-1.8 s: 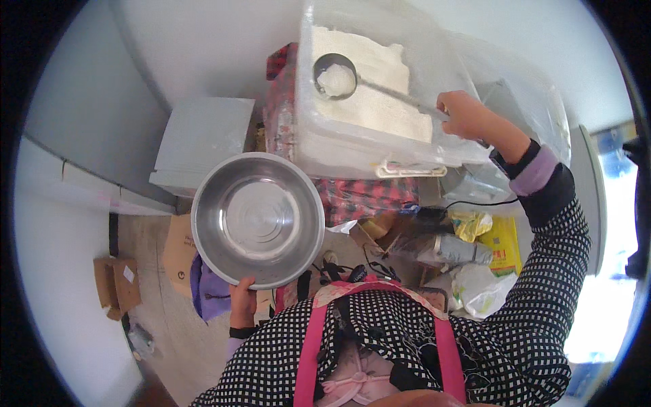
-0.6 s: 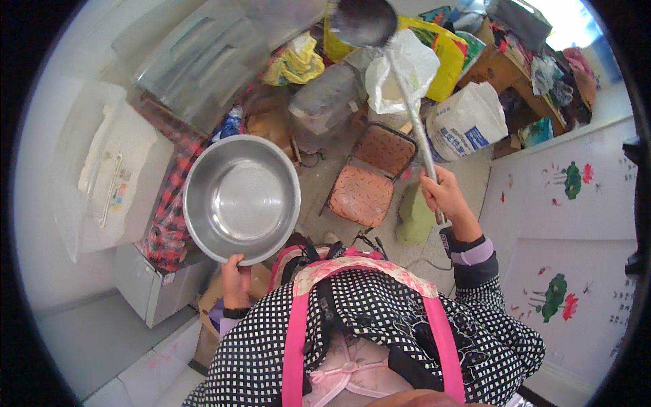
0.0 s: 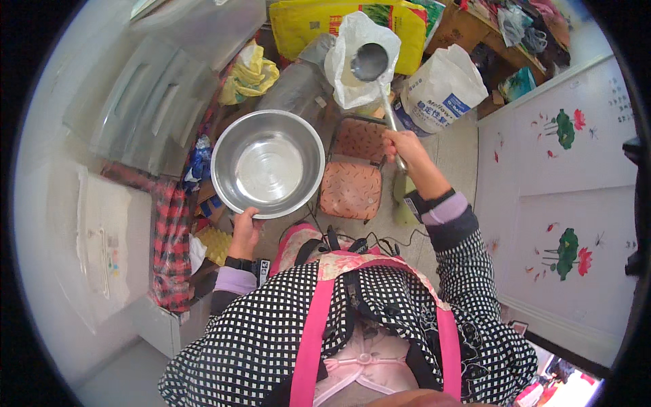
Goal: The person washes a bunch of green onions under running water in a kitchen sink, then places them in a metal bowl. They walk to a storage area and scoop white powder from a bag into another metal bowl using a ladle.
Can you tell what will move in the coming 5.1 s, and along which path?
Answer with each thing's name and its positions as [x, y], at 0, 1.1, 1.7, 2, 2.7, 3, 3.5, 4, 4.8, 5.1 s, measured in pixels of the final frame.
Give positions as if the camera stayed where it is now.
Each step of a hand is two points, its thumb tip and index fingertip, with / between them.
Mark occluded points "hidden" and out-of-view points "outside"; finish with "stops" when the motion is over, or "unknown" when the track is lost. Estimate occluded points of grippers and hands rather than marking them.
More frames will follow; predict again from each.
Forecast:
stainless steel bowl: [267, 165] [303, 233] [291, 242] [285, 236] [297, 245] [295, 245] [288, 239] [284, 244] [281, 210] [293, 173]
long-handled metal ladle: [382, 94] hidden hidden hidden hidden hidden hidden hidden [366, 157] [379, 132]
left hand: [255, 210]/[255, 199] [268, 269]/[270, 258] [256, 276]/[257, 264] [253, 270]/[253, 259] [258, 277]/[260, 272] [258, 278]/[259, 272] [252, 273]/[253, 261] [247, 277]/[247, 268] [250, 251]/[250, 238] [267, 216]/[267, 201]
right hand: [384, 134]/[387, 142] [404, 184]/[410, 184] [368, 173]/[370, 169] [348, 164]/[351, 160] [370, 156]/[374, 149] [371, 146]/[371, 141] [362, 176]/[363, 175] [361, 191]/[362, 190] [369, 167]/[377, 174] [393, 162]/[403, 171]

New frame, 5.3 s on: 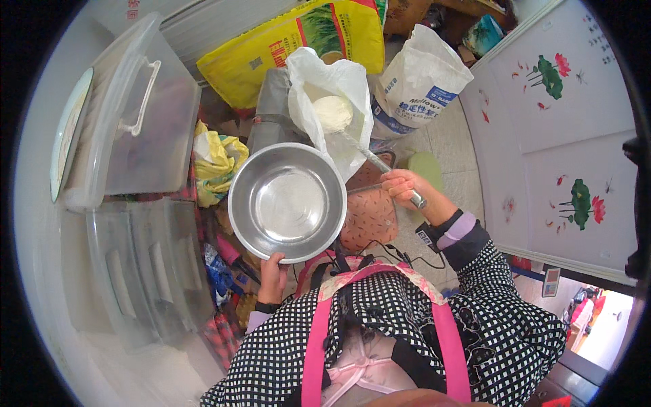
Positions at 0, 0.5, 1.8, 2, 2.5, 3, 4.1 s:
stainless steel bowl: [288, 202] [289, 200] [306, 172] [308, 173] [289, 176] [280, 218] [284, 262]
long-handled metal ladle: [356, 143] [367, 151] [360, 167] [362, 154] [389, 118] [361, 154] [336, 155]
left hand: [282, 255]/[279, 243] [287, 248]/[282, 235] [308, 215]/[303, 203] [311, 216]/[306, 203] [293, 230]/[291, 219] [282, 271]/[277, 259] [280, 313]/[274, 302]
right hand: [388, 172]/[400, 176] [412, 177]/[423, 181] [435, 218]/[436, 208] [439, 214]/[442, 204] [445, 208]/[446, 209] [366, 182]/[371, 192] [341, 171]/[344, 168]

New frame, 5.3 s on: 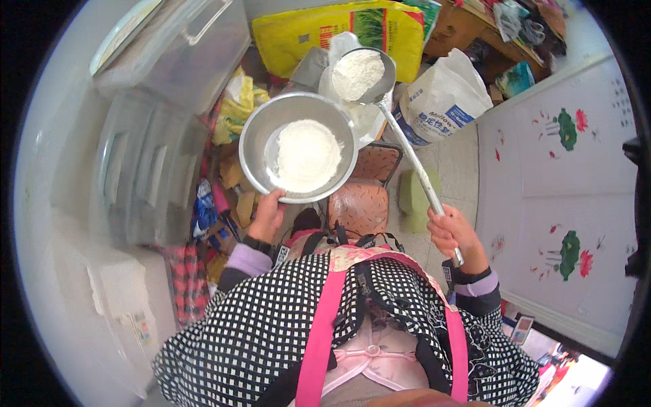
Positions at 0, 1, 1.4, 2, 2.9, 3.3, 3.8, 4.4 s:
stainless steel bowl: [298, 148] [315, 132] [309, 130] [303, 136] [291, 240] [298, 240] [286, 210] [266, 177]
long-handled metal ladle: [395, 128] [392, 145] [391, 144] [409, 144] hidden hidden [385, 154] [352, 135]
left hand: [283, 191]/[282, 180] [304, 178]/[303, 165] [298, 177]/[299, 167] [287, 182]/[289, 173] [271, 288]/[270, 279] [279, 289]/[278, 278] [261, 257]/[263, 251] [246, 222]/[247, 210]
right hand: [433, 215]/[436, 221] [434, 231]/[436, 232] [452, 224]/[446, 227] [444, 202]/[442, 204] [384, 167]/[382, 162] [374, 166]/[373, 165] [380, 155]/[387, 160] [363, 167]/[374, 176]

